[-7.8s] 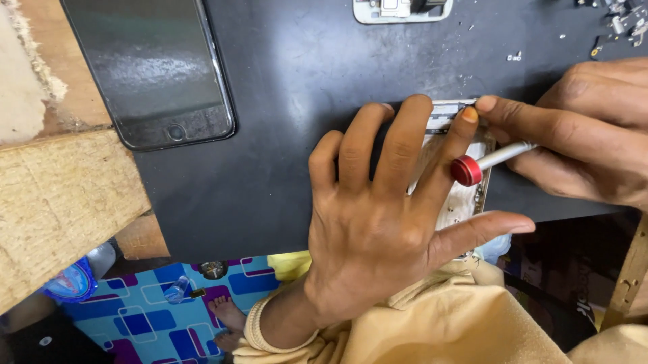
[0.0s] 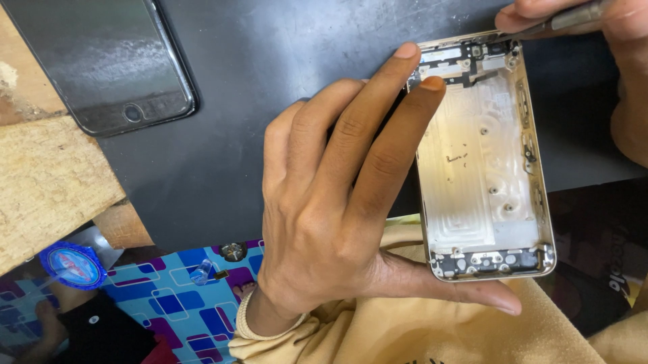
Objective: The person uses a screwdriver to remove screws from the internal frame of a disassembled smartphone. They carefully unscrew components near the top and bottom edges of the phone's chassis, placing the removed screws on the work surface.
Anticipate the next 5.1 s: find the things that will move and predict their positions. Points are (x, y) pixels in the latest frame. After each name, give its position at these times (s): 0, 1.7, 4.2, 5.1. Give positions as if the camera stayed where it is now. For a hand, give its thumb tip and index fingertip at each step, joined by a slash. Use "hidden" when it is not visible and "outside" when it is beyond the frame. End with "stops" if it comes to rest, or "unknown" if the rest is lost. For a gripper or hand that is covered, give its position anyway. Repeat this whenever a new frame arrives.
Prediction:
silver phone chassis: (483, 160) (476, 165) (462, 176) (462, 177)
silver screwdriver with red cap: hidden outside hidden (550, 9)
left hand: (528, 310)/(429, 92) (516, 306)/(431, 103) (500, 314)/(430, 119) (499, 315)/(430, 116)
right hand: (637, 12)/(540, 6) (531, 16)/(533, 10) outside (517, 35)/(528, 38)

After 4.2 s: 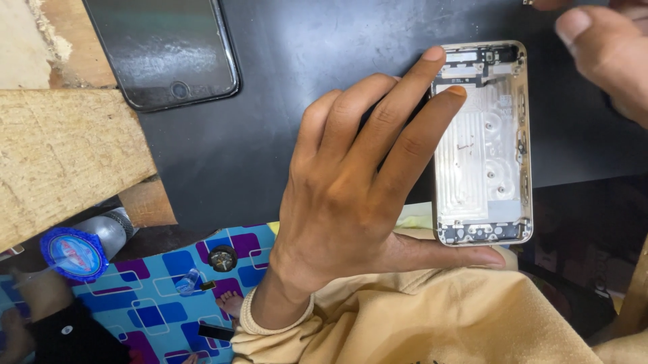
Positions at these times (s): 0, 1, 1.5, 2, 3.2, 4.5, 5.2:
silver screwdriver with red cap: hidden (542, 28) (514, 31) (508, 53) (544, 12) (515, 50) (535, 33)
left hand: (515, 266)/(454, 98) (514, 265)/(454, 95) (512, 266)/(452, 95) (512, 264)/(455, 83) (514, 264)/(447, 114) (497, 246)/(445, 113) (499, 250)/(447, 113)
right hand: (563, 20)/(561, 25) (514, 50)/(523, 53) (493, 45)/(502, 42) (504, 61)/(471, 52) (503, 19)/(506, 15) (491, 76)/(493, 59) (493, 44)/(516, 39)

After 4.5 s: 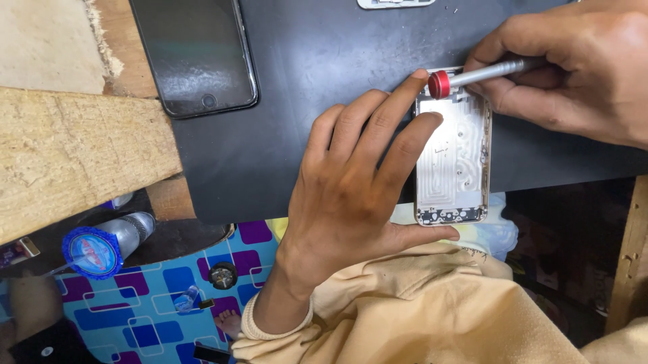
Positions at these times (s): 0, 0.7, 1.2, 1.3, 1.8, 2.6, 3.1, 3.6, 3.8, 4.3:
silver screwdriver with red cap: (488, 73) (503, 60) (498, 63) (498, 65) (518, 47) (527, 35) (535, 28) (520, 35) (540, 26) (511, 43)
left hand: (477, 234)/(429, 120) (477, 235)/(431, 120) (476, 237)/(429, 121) (473, 237)/(429, 120) (474, 238)/(428, 120) (440, 64)/(445, 83) (453, 62)/(447, 77) (458, 67)/(452, 76) (453, 70)/(450, 80) (458, 79)/(449, 76)
right hand: (470, 94)/(471, 80) (470, 68)/(488, 65) (480, 66)/(489, 63) (476, 64)/(488, 64) (476, 61)/(489, 61) (465, 63)/(483, 60) (483, 49)/(491, 50) (468, 60)/(481, 58) (486, 46)/(501, 50) (474, 65)/(481, 67)

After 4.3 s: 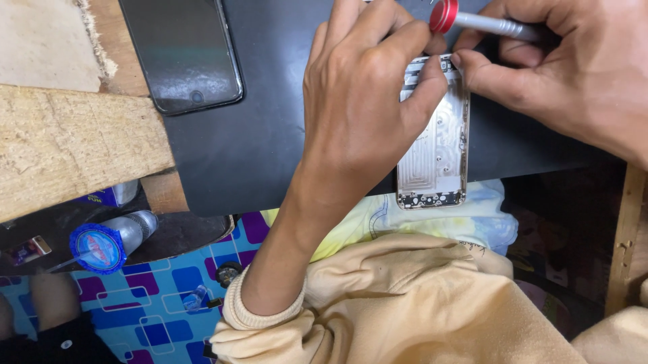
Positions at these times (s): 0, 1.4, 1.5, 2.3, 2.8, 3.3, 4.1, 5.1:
silver phone chassis: (435, 133) (443, 141) (441, 141) (448, 140) (454, 137) (479, 130) (478, 116) (476, 120)
silver screwdriver with red cap: (491, 25) (451, 64) (450, 64) (535, 36) outside outside outside outside
left hand: (434, 61)/(425, 59) (439, 73)/(437, 64) (440, 70)/(436, 64) (439, 46)/(425, 64) (441, 46)/(432, 65) (419, 56)/(422, 74) (424, 49)/(425, 68) (422, 56)/(423, 73)
right hand: (456, 50)/(463, 52) (460, 66)/(483, 51) (458, 63)/(481, 51) (490, 45)/(493, 39) outside/(577, 7) outside outside outside

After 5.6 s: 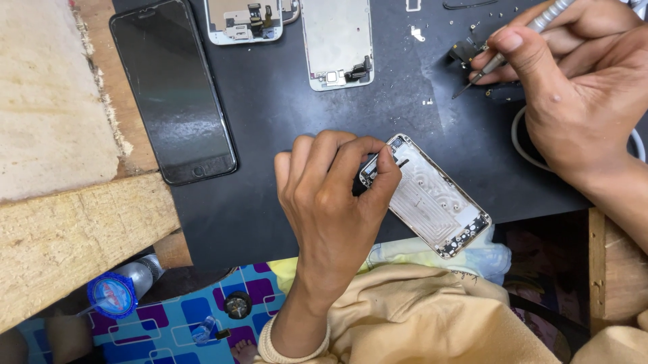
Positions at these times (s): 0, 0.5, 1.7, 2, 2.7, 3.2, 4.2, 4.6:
silver phone chassis: (427, 196) (428, 197) (436, 201) (439, 193) (426, 190) (421, 184) stops
silver screwdriver with red cap: (532, 29) (535, 28) (563, 180) (530, 196) (444, 143) (424, 140) (418, 137) (431, 139)
left hand: (378, 145)/(381, 158) (379, 145)/(382, 158) (368, 149)/(371, 168) (365, 167)/(366, 185) (363, 170)/(360, 189) (377, 170)/(360, 189) (365, 191)/(363, 147) (368, 192)/(365, 153)
right hand: (502, 14)/(503, 49) (505, 15)/(506, 46) (554, 166)/(623, 172) (518, 181)/(594, 196) (447, 127)/(465, 108) (422, 123)/(442, 92) (412, 120)/(431, 88) (424, 117)/(439, 93)

